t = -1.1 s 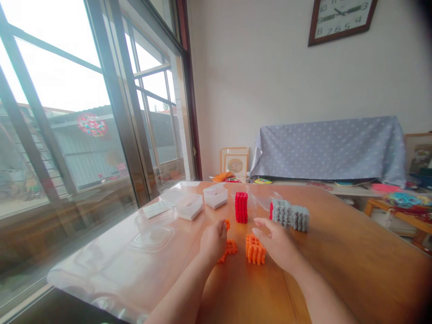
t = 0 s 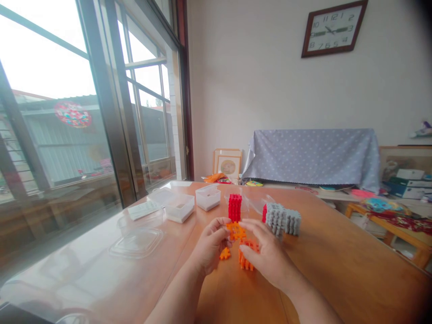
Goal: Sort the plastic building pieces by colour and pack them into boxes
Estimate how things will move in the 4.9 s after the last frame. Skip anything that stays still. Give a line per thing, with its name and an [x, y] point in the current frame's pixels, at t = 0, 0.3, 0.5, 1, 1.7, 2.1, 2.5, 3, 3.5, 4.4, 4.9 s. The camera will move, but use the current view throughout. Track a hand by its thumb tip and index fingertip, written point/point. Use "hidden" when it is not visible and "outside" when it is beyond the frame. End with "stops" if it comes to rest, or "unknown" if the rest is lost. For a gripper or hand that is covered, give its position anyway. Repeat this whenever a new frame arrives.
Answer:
orange waffle piece: [236, 231] [240, 237] [246, 236] [248, 242] [248, 242] hidden hidden hidden hidden hidden hidden
orange waffle piece: hidden hidden [213, 262] [213, 262] [228, 230] [236, 233] [242, 235] [253, 234] [247, 240] hidden hidden
orange waffle piece: [225, 254] [225, 254] [225, 254] [225, 254] [225, 254] [225, 254] [225, 254] [225, 254] [224, 247] [249, 240] [248, 238]
left hand: [232, 231]/[229, 223] [236, 239]/[233, 227] [233, 234]/[231, 226] [223, 242]/[224, 235] [231, 239]/[229, 222] [239, 245]/[234, 223] [237, 234]/[234, 230] [230, 251]/[228, 240] [227, 255]/[227, 239] [244, 255]/[241, 231] [245, 255]/[240, 228]
right hand: [247, 245]/[239, 226] [249, 248]/[241, 225] [253, 249]/[247, 225] [256, 252]/[252, 229] [248, 239]/[246, 223] [248, 237]/[245, 224] [247, 242]/[243, 224] [255, 243]/[253, 223] [254, 237]/[252, 223] [254, 229]/[250, 225] [251, 234]/[251, 227]

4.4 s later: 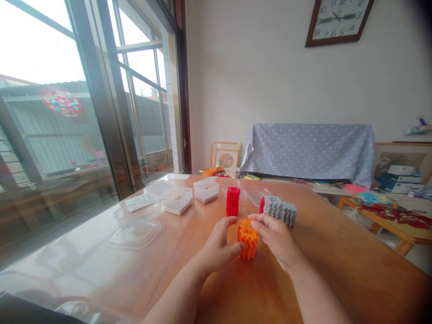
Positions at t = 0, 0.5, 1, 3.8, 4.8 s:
left hand: [242, 246]/[239, 222] [243, 245]/[238, 220] [232, 222]/[234, 213] [224, 288]/[221, 267] outside/[218, 291]
right hand: [252, 221]/[248, 217] [249, 225]/[249, 219] [263, 211]/[253, 212] [293, 284]/[284, 266] [272, 321]/[277, 289]

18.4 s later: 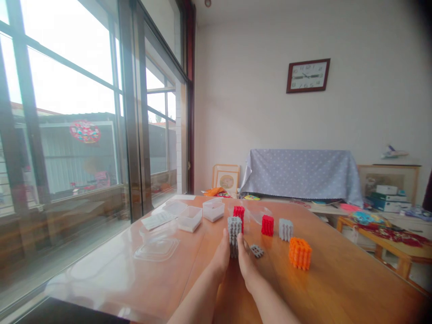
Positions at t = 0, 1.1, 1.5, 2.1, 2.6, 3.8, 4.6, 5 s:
left hand: [228, 230]/[239, 232] [223, 219]/[228, 218] [230, 212]/[238, 217] [223, 213]/[233, 217] [213, 226]/[222, 232] [212, 226]/[222, 235] [219, 227]/[220, 235] unknown
right hand: [241, 234]/[234, 234] [255, 221]/[248, 217] [248, 221]/[240, 216] [256, 224]/[254, 219] [255, 256]/[256, 244] [252, 225]/[251, 233] [252, 233]/[250, 244] [253, 231]/[248, 241]

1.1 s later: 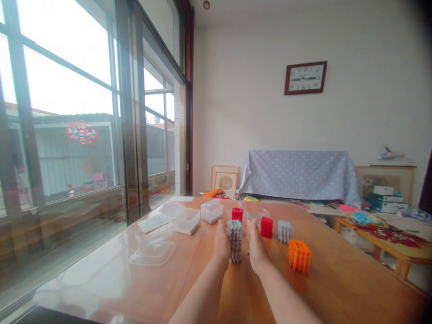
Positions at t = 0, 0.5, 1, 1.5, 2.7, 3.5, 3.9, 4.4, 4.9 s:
left hand: [221, 221]/[227, 220] [228, 214]/[236, 219] [221, 215]/[232, 219] [211, 229]/[220, 234] [210, 229]/[220, 237] [217, 229]/[218, 237] unknown
right hand: [254, 223]/[246, 219] [247, 223]/[238, 218] [254, 227]/[252, 221] [254, 259]/[255, 246] [250, 227]/[249, 236] [251, 235]/[249, 246] [252, 234]/[247, 243] stops

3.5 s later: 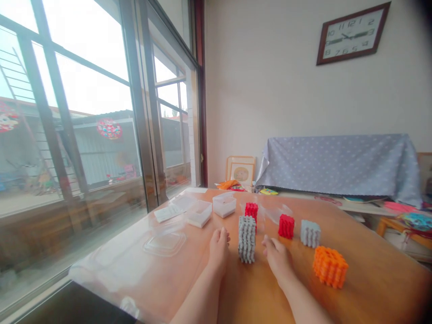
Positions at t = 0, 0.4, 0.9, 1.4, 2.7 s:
clear plastic box with hinged lid: [198, 213] [198, 213] [198, 211] [203, 220] [216, 242]

